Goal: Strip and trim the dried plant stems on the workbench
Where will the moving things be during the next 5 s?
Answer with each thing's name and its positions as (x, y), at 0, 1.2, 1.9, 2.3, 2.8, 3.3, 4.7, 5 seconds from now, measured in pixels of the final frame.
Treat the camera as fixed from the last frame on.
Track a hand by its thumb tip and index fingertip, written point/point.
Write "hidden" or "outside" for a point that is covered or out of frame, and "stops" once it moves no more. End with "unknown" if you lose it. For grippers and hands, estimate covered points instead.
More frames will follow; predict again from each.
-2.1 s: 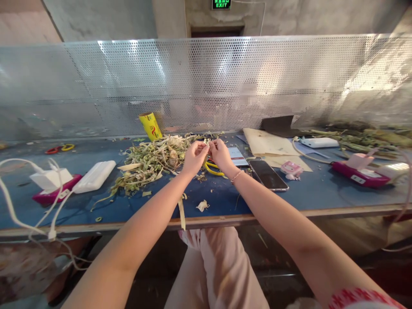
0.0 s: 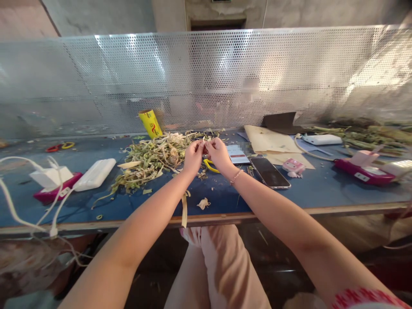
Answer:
short pale dried stem: (205, 141) (207, 142) (204, 143) (201, 144) (198, 145) (199, 146) (178, 137) (174, 137)
left hand: (205, 140)/(207, 144) (205, 142)/(202, 149) (202, 141)/(199, 150) (198, 143)/(198, 147) (194, 140)/(193, 146) (195, 140)/(193, 145) (177, 133)/(178, 142) (170, 132)/(172, 138)
right hand: (206, 143)/(209, 146) (210, 139)/(212, 144) (207, 143)/(210, 146) (204, 145)/(207, 148) (200, 146)/(203, 149) (203, 145)/(204, 148) (220, 138)/(220, 142) (219, 152)/(214, 153)

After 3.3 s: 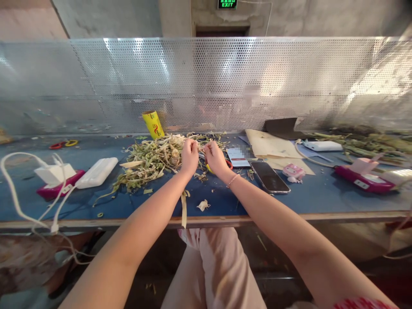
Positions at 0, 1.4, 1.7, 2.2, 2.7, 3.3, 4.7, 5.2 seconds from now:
short pale dried stem: (200, 148) (181, 138) (176, 138) (175, 138) (176, 138) (177, 138) (182, 138) (193, 144)
long greenish dried stem: hidden hidden hidden hidden hidden hidden (209, 147) (202, 159)
left hand: (196, 141)/(195, 147) (180, 135)/(180, 143) (173, 133)/(175, 139) (175, 139)/(175, 138) (177, 140)/(178, 138) (177, 139)/(177, 138) (189, 140)/(183, 138) (203, 148)/(195, 142)
right hand: (205, 147)/(206, 150) (221, 141)/(221, 145) (220, 155)/(215, 155) (222, 155)/(217, 153) (222, 161)/(220, 161) (226, 153)/(219, 152) (209, 149)/(209, 144) (200, 154)/(203, 156)

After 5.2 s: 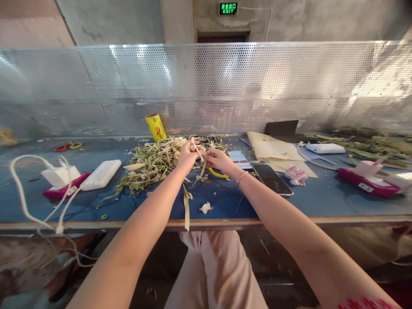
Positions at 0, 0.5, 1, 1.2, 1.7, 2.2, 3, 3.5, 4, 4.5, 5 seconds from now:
short pale dried stem: (196, 147) (198, 151) (193, 151) (192, 152) (192, 153) (195, 150) (191, 152) (194, 152) (199, 154) (196, 152) (196, 151)
long greenish dried stem: (205, 161) (207, 161) (211, 165) (212, 166) (215, 167) (209, 165) (210, 165) (209, 166) stops
left hand: (205, 150)/(198, 144) (210, 153)/(199, 145) (209, 149)/(200, 147) (209, 150)/(201, 148) (207, 155)/(201, 149) (209, 154)/(201, 148) (210, 151)/(202, 152) (207, 155)/(200, 149) (211, 155)/(201, 149) (211, 150)/(207, 154) (212, 153)/(206, 155)
right hand: (203, 156)/(205, 159) (210, 151)/(206, 151) (211, 153)/(207, 154) (210, 154)/(207, 156) (210, 154)/(207, 156) (208, 152)/(208, 155) (211, 153)/(209, 156) stops

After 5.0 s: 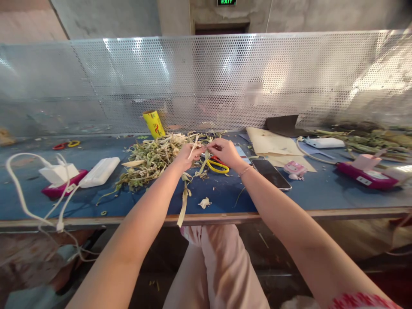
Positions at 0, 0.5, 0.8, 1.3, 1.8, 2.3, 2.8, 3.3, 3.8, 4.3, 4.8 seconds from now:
short pale dried stem: (194, 147) (197, 147) (198, 148) (198, 147) (200, 149) (198, 147) (196, 147) (191, 146) (195, 144) (196, 146) (179, 140)
long greenish dried stem: (205, 160) (203, 156) (204, 156) (203, 156) (204, 153) (203, 156) (202, 157) (201, 157) (202, 154) (196, 153) hidden
right hand: (210, 148)/(208, 150) (207, 148)/(207, 150) (209, 150)/(208, 151) (210, 150)/(206, 149) (205, 146)/(207, 148) (207, 149)/(206, 148) (208, 151)/(204, 151) (208, 152)/(202, 154) (207, 149)/(204, 150) (212, 152)/(210, 151) (212, 166)/(216, 163)

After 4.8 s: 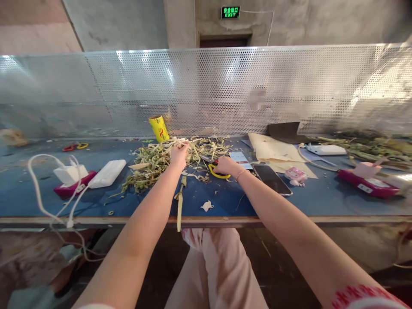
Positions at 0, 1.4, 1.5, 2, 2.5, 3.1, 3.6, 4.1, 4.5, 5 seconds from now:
scissors with yellow and red handles: (216, 167) (212, 161) (212, 159) (211, 160) (211, 159) (214, 168) (216, 171) stops
short pale dried stem: (183, 144) (176, 144) (176, 144) (179, 144) (180, 145) (184, 144) (200, 151) (200, 153) (198, 150) (201, 153)
long greenish dried stem: hidden (188, 131) (189, 131) (196, 131) (196, 133) hidden hidden hidden hidden hidden
left hand: (191, 144)/(188, 144) (186, 139)/(181, 142) (186, 139)/(182, 142) (190, 141)/(186, 144) (191, 141)/(187, 144) (192, 142)/(190, 143) (211, 153)/(207, 154) (212, 159)/(206, 158) stops
right hand: (215, 170)/(218, 167) (205, 161)/(212, 158) (205, 162)/(212, 159) (205, 161)/(213, 160) (206, 161)/(214, 161) (212, 166)/(216, 163) (209, 151)/(204, 149) (209, 158)/(208, 159) (206, 156)/(203, 156) (208, 156)/(207, 158)

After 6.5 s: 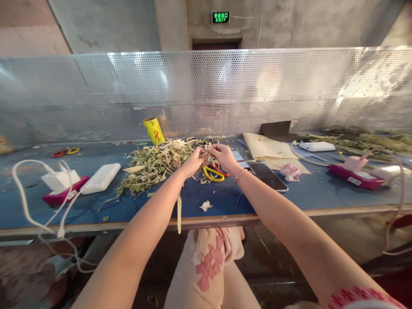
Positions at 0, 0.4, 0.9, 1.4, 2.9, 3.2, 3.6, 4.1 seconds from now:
left hand: (211, 155)/(207, 153) (213, 155)/(209, 152) (212, 154)/(209, 152) (211, 152)/(208, 152) (208, 149)/(207, 156) (207, 148)/(204, 156) (205, 148)/(203, 154) (207, 156)/(206, 159)
right hand: (209, 149)/(208, 152) (209, 147)/(209, 150) (210, 148)/(208, 148) (210, 150)/(206, 150) (208, 151)/(206, 153) (207, 151)/(209, 148) (207, 152)/(208, 143) (209, 154)/(205, 155)

